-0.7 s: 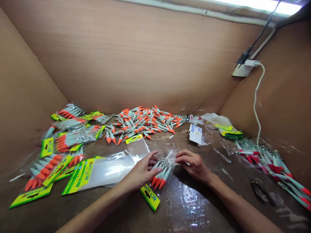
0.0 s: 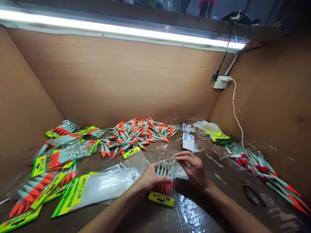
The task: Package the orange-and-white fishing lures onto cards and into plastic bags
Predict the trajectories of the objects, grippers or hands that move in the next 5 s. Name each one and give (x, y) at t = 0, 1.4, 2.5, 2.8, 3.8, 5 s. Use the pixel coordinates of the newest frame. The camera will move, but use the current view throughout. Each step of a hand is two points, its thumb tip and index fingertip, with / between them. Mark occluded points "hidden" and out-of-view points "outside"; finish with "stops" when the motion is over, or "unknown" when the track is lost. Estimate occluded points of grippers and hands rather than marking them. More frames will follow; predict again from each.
clear bag of five lures with yellow header: (164, 181) (160, 189) (159, 182) (166, 168) (167, 165) (161, 146)
left hand: (172, 180)/(168, 174) (167, 179)/(163, 152) (165, 163)/(164, 164) (166, 156)/(167, 155) (175, 167)/(171, 162) (169, 149)/(166, 149)
right hand: (181, 161)/(176, 160) (176, 170)/(174, 171) (177, 160)/(175, 159) (172, 166)/(173, 165) (179, 155)/(178, 149) (170, 131)/(170, 133)

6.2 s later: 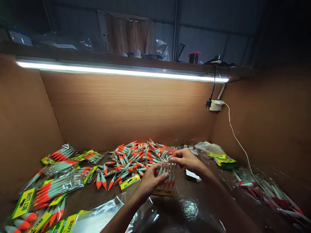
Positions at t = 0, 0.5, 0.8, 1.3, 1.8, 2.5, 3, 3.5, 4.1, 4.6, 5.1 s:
clear bag of five lures with yellow header: (166, 177) (164, 185) (162, 184) (162, 184) (165, 186) (165, 185) (164, 185) (165, 186) (162, 185) (162, 192) (172, 195)
left hand: (170, 175)/(170, 171) (173, 182)/(171, 177) (173, 183)/(170, 185) (172, 181)/(169, 183) (168, 175)/(172, 168) (167, 184)/(161, 183) (167, 180)/(164, 181) (168, 178)/(169, 173) (161, 167)/(165, 172) (165, 173)/(168, 177) (161, 165)/(168, 164)
right hand: (169, 160)/(171, 164) (169, 165)/(170, 169) (171, 171)/(169, 171) (171, 171)/(169, 171) (170, 165)/(171, 170) (166, 167)/(169, 170) (166, 170)/(167, 170) unknown

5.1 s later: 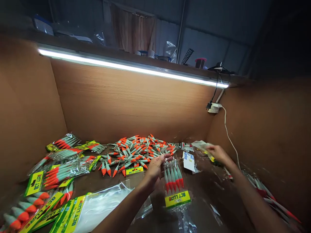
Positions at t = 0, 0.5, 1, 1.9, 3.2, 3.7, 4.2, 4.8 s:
clear bag of five lures with yellow header: (174, 181) (180, 211) (173, 225) (174, 232) (69, 150) hidden hidden hidden
folded white card with blue writing: (189, 161) (189, 161) (189, 161) (189, 161) (189, 161) (189, 161) (149, 186) (139, 196)
left hand: (165, 156)/(170, 156) (174, 175)/(179, 176) (172, 193)/(170, 196) (172, 212)/(175, 205) (98, 168)/(86, 158) (126, 210)/(135, 195) (137, 210)/(139, 178) (124, 212)/(131, 184)
right hand: (210, 141)/(207, 144) (182, 179)/(180, 178) (176, 195)/(175, 195) (185, 210)/(176, 207) (185, 203)/(177, 197) (167, 182)/(159, 175) (159, 177)/(157, 177) (149, 164)/(148, 165)

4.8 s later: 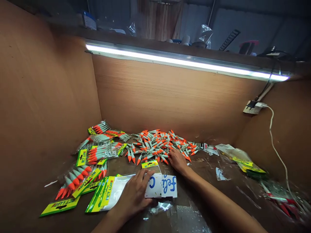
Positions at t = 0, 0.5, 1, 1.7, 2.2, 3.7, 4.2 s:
folded white card with blue writing: (161, 186) (161, 187) (160, 181) (155, 177) (146, 163) (154, 173) (153, 173)
orange-and-white fishing lure: hidden hidden (161, 162) (161, 180) (149, 169) (156, 180) (156, 180)
left hand: (148, 197)/(155, 173) (150, 198)/(156, 174) (151, 194)/(154, 171) (147, 190)/(152, 169) (138, 174)/(137, 157) (144, 185)/(146, 164) (144, 184)/(145, 164)
right hand: (170, 157)/(169, 158) (168, 155)/(168, 156) (169, 152)/(166, 158) (161, 183)/(159, 184) (160, 162)/(164, 163) (167, 155)/(168, 155) (170, 158)/(171, 162)

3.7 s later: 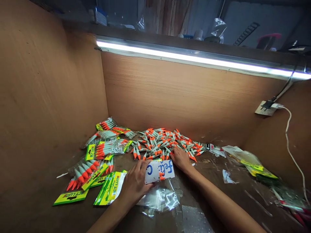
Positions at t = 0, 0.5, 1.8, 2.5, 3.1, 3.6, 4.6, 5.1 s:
folded white card with blue writing: (159, 171) (159, 171) (160, 174) (161, 176) (159, 172) (159, 175) (161, 177) (162, 177)
orange-and-white fishing lure: (162, 178) (162, 178) (162, 182) (164, 184) (161, 180) (166, 183) (164, 186) (164, 185)
orange-and-white fishing lure: (161, 174) (161, 174) (162, 178) (163, 180) (161, 176) (166, 179) (164, 182) (164, 181)
orange-and-white fishing lure: hidden (173, 153) (161, 174) (163, 176) (160, 172) (161, 174) (164, 178) (163, 176)
orange-and-white fishing lure: hidden hidden hidden (161, 138) (167, 141) (166, 150) (163, 173) (163, 172)
left hand: (150, 182)/(151, 162) (149, 181)/(151, 162) (150, 186)/(152, 165) (152, 187)/(153, 166) (150, 184)/(150, 163) (155, 187)/(155, 165) (152, 191)/(154, 168) (152, 190)/(154, 168)
right hand: (172, 154)/(173, 154) (176, 157)/(176, 161) (153, 138)/(154, 134) (162, 139)/(161, 142) (171, 143)/(170, 140) (162, 169)/(163, 168) unknown

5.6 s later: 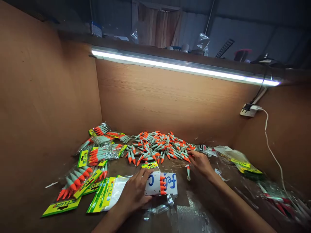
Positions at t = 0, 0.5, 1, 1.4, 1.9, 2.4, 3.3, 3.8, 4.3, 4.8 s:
folded white card with blue writing: (161, 184) (164, 186) (165, 190) (171, 197) (177, 200) (202, 195) (203, 194) (206, 192) (196, 201) (192, 201)
empty clear bag with yellow header: (152, 170) (152, 170) (152, 170) (152, 170) (152, 170) (159, 181) (154, 187) (158, 193) (156, 186) (155, 187)
orange-and-white fishing lure: (163, 193) (167, 197) (169, 201) (177, 199) (186, 196) (194, 194) (195, 196) (200, 198) (190, 210) (183, 206)
orange-and-white fishing lure: (163, 188) (167, 192) (169, 195) (178, 194) (187, 193) (196, 191) (196, 192) (201, 194) (190, 204) (184, 202)
orange-and-white fishing lure: (163, 184) (167, 186) (169, 190) (178, 190) (188, 190) (199, 190) (198, 188) (201, 189) (190, 199) (185, 197)
orange-and-white fishing lure: (163, 179) (166, 181) (169, 184) (178, 185) (190, 187) (201, 188) (199, 186) (202, 185) (190, 194) (185, 193)
orange-and-white fishing lure: (187, 155) (169, 177) (169, 179) (179, 181) (191, 184) (203, 187) (200, 182) (202, 180) (190, 190) (185, 189)
orange-and-white fishing lure: (188, 171) (215, 171) stops
left hand: (149, 194)/(155, 173) (154, 198)/(159, 175) (156, 206)/(161, 180) (170, 213)/(172, 182) (147, 191)/(161, 184) (163, 180)/(166, 171) (168, 176)/(164, 178) (175, 185)/(171, 185) (181, 202)/(184, 180) (177, 199)/(179, 200)
right hand: (190, 157)/(188, 156) (174, 178)/(175, 178) (170, 180)/(167, 179) (178, 213)/(172, 176) (184, 227)/(179, 184) (208, 212)/(202, 195) (213, 208)/(208, 184) (222, 208)/(213, 177) (212, 220)/(200, 185) (204, 220)/(195, 184)

